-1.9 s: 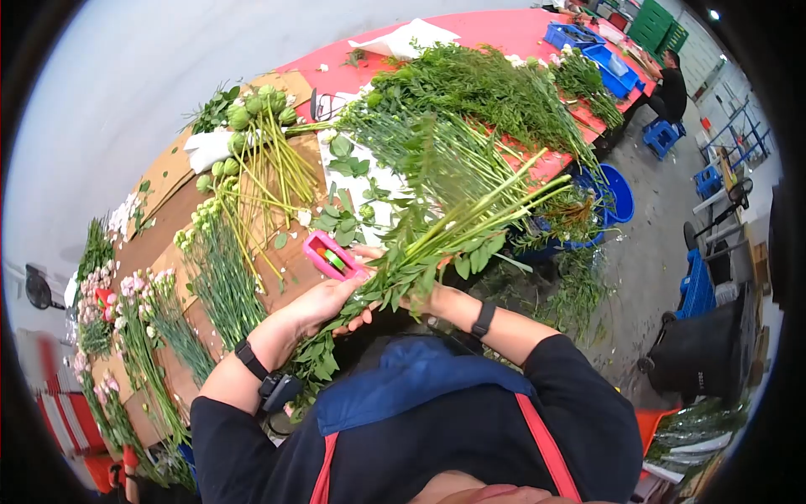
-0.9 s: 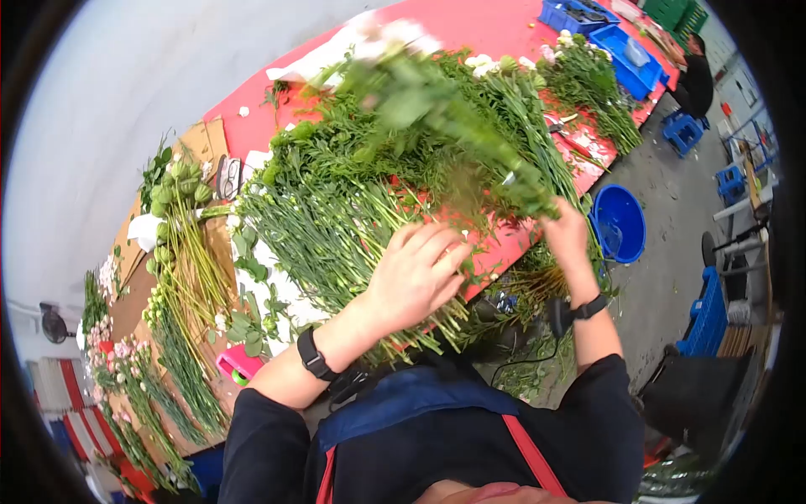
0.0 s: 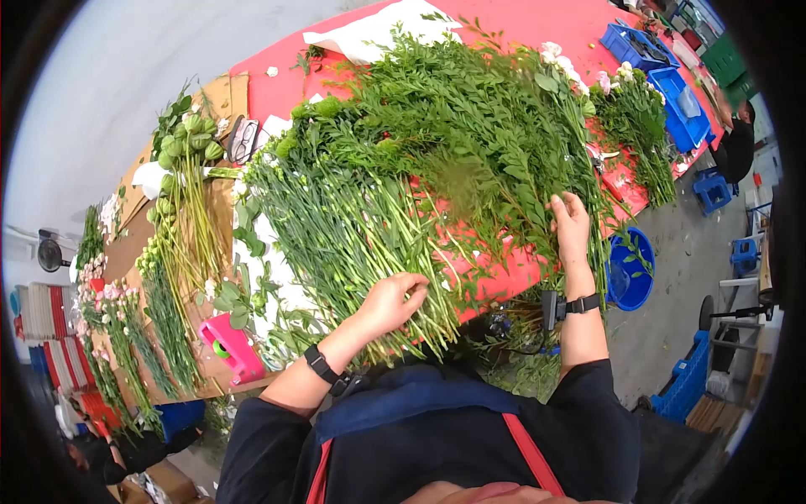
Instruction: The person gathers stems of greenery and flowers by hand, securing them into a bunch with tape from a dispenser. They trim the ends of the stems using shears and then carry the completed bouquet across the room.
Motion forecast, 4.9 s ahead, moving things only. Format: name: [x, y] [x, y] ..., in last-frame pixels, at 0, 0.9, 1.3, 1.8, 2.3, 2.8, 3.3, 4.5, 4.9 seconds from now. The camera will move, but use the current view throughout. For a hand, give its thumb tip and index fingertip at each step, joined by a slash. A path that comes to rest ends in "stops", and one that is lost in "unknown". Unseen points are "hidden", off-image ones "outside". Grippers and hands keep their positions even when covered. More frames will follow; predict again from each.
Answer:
bouquet of white and pink flowers with lotus pod: hidden [490, 116] [320, 309] [272, 317] [268, 309] [231, 346] [223, 355] [211, 370] [215, 368]
left hand: [425, 293]/[425, 282] [417, 301]/[419, 292] [299, 271]/[316, 270] [285, 309]/[303, 307] [280, 315]/[295, 302] [240, 343]/[249, 345] [232, 355]/[241, 356] [217, 372]/[227, 375] [223, 370]/[232, 374]
right hand: [552, 198]/[556, 194] [527, 184]/[529, 175] [403, 338]/[401, 329] [391, 193]/[397, 192] [331, 327]/[329, 322] [293, 259]/[302, 253] [293, 272]/[303, 268] [299, 285]/[309, 275] [301, 306]/[313, 302]

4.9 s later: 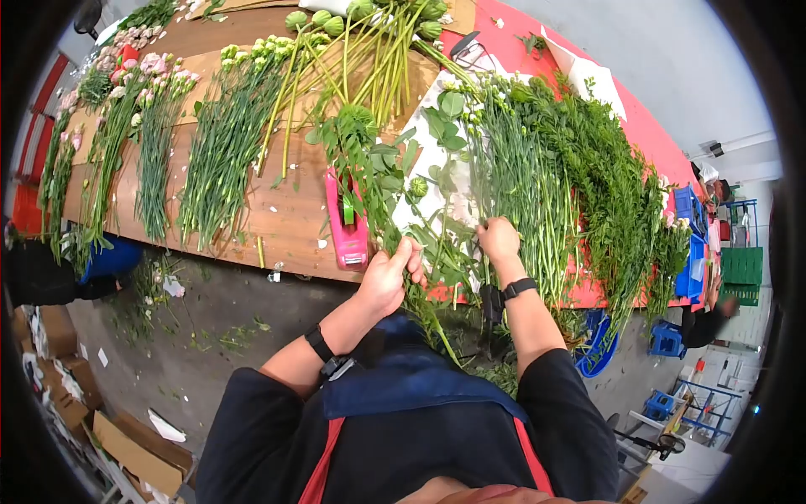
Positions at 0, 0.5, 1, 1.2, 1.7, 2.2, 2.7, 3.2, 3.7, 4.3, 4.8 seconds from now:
bouquet of white and pink flowers with lotus pod: [384, 231] [413, 228] [402, 219] [377, 233] [357, 250] [321, 243] [200, 236] [124, 247] [122, 195] [143, 168] [97, 200]
left hand: [406, 240]/[418, 251] [428, 232]/[443, 234] [415, 232]/[430, 235] [402, 235]/[415, 244] [384, 245]/[398, 252] [358, 251]/[379, 251] [212, 269]/[230, 265] [132, 241]/[143, 251] [130, 191]/[141, 194] [143, 163]/[157, 160] [105, 192]/[114, 190]
right hand: [483, 223]/[492, 227] [488, 267]/[493, 262] [454, 201]/[459, 199] [472, 196]/[477, 196] [451, 248]/[456, 244] [463, 286]/[467, 280] [246, 320]/[247, 300] [230, 142]/[239, 142] [283, 82]/[291, 86] [177, 179]/[181, 179] [176, 134]/[186, 136]

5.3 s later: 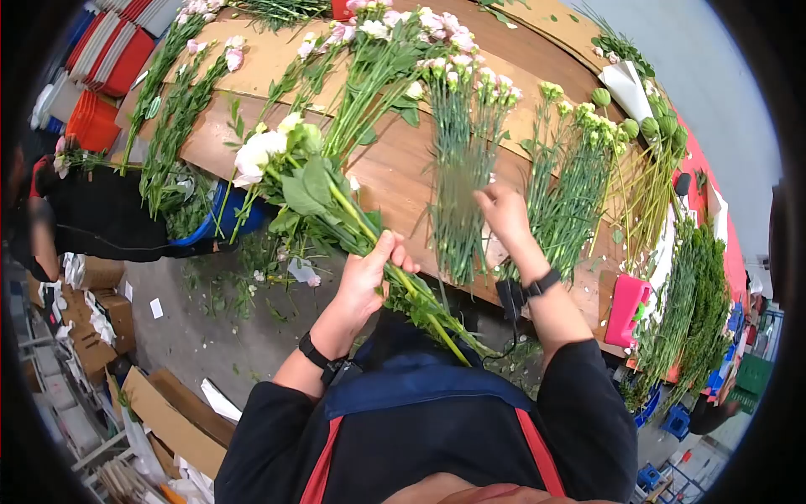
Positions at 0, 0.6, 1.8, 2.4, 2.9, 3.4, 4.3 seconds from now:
bouquet of white and pink flowers with lotus pod: [353, 229] [286, 222] [183, 232] [155, 231] [192, 208] [323, 274] [581, 387]
left hand: [390, 233]/[402, 238] [312, 222]/[333, 216] [197, 231]/[214, 224] [168, 228]/[178, 221] [203, 213]/[226, 208] [359, 313]/[372, 307] [586, 407]/[586, 401]
right hand: [475, 201]/[480, 204] [381, 246]/[383, 237] [255, 281]/[261, 272] [250, 136]/[257, 140] [271, 203]/[278, 195] [368, 375]/[391, 344] [597, 427]/[603, 415]

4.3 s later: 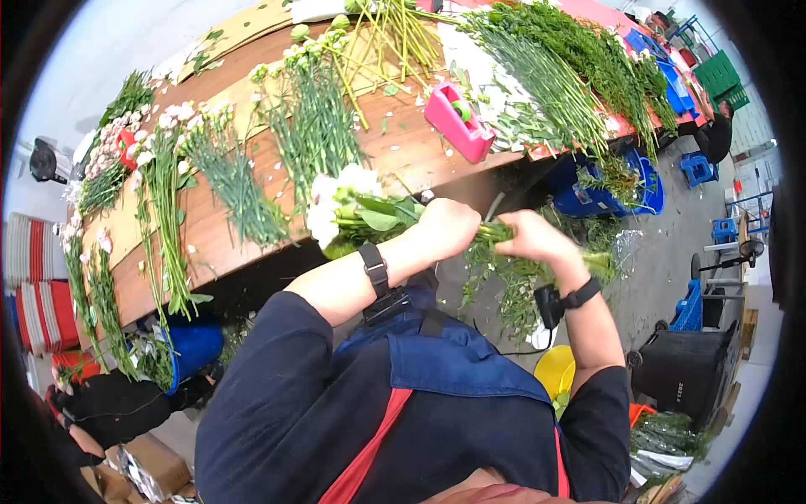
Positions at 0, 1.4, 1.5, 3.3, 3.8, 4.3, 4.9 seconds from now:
bouquet of white and pink flowers with lotus pod: [422, 220] [480, 170] [481, 172] [636, 120] [640, 143] [644, 100] [649, 93]
left hand: [463, 232]/[461, 227] [500, 156]/[493, 160] [497, 153]/[490, 153] [634, 111]/[640, 127] [644, 151]/[630, 141] [664, 123]/[656, 115] [655, 98]/[651, 99]
right hand: [497, 237]/[497, 221] [503, 164]/[502, 168] [518, 155]/[524, 165] [637, 122]/[619, 111] [658, 155]/[656, 155] [664, 136]/[661, 127] [640, 86]/[641, 87]

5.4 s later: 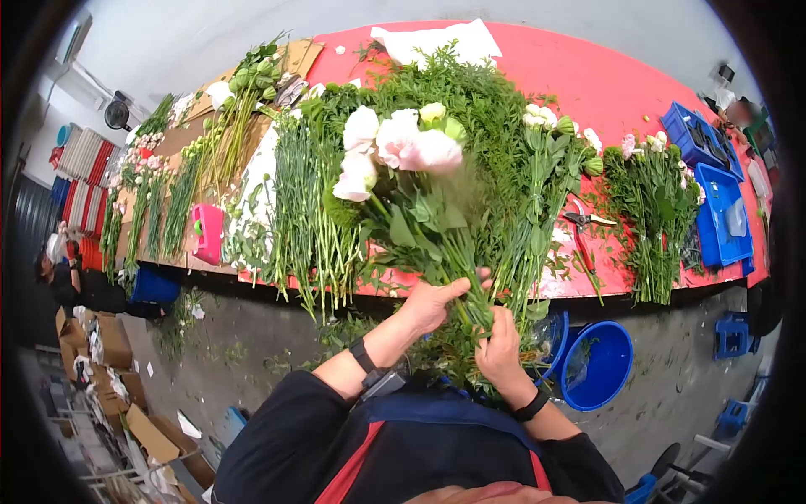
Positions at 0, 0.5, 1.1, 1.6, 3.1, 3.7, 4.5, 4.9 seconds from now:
bouquet of white and pink flowers with lotus pod: [441, 252] [361, 291] [318, 361] [356, 401] [386, 424] [381, 435] [373, 440] [363, 443]
red-handled shears: [581, 231] [581, 231] [529, 398] [459, 435] [473, 431] [463, 441] [460, 438] [458, 445]
left hand: [468, 281]/[474, 266] [390, 320]/[394, 288] [315, 347]/[311, 341] [364, 393]/[362, 382] [389, 428]/[386, 412] [380, 442]/[377, 425] [370, 447]/[372, 431] [362, 449]/[364, 432]
right hand: [476, 330]/[486, 312] [583, 260]/[600, 215] [516, 401]/[513, 378] [454, 430]/[451, 427] [466, 431]/[463, 420] [452, 440]/[451, 416] [448, 439]/[448, 414] [445, 448]/[448, 422]

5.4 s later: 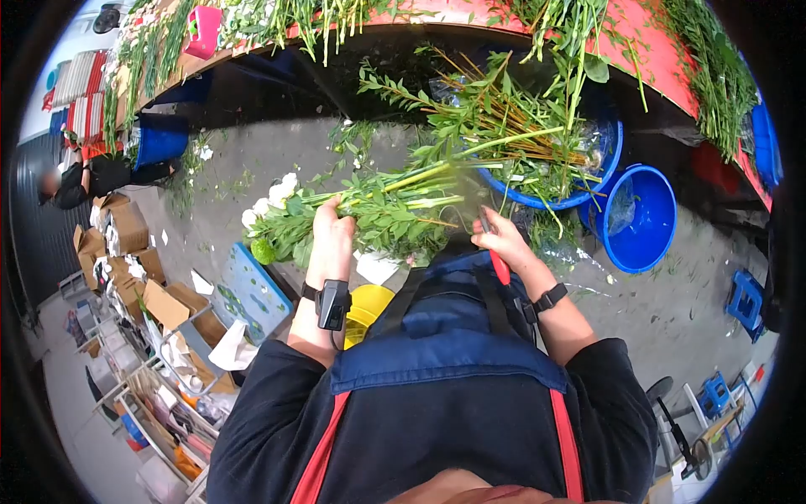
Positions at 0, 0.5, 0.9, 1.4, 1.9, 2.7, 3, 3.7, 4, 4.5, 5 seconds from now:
bouquet of white and pink flowers with lotus pod: [350, 210] [349, 213] [338, 207] [435, 52] hidden [673, 12] stops
bouquet of cream and pink flowers with lotus pods: [573, 35] [573, 35] [573, 35] [573, 35] outside outside outside [360, 128] [239, 146] [291, 147] [343, 180]
red-handled shears: [490, 237] [486, 225] [480, 214] [566, 151] hidden [695, 17] [656, 38] [619, 110] [569, 232] [524, 197] [537, 184]
left hand: [349, 220]/[350, 197] [349, 226]/[346, 199] [335, 196]/[340, 189] [494, 60]/[494, 52] outside outside [606, 47]/[573, 13] [441, 161]/[438, 139] [299, 145]/[294, 121] [293, 123]/[281, 117] [382, 162]/[378, 149]
right hand: [474, 236]/[475, 209] [471, 230]/[470, 201] [466, 217]/[465, 197] [565, 169]/[594, 130] unknown

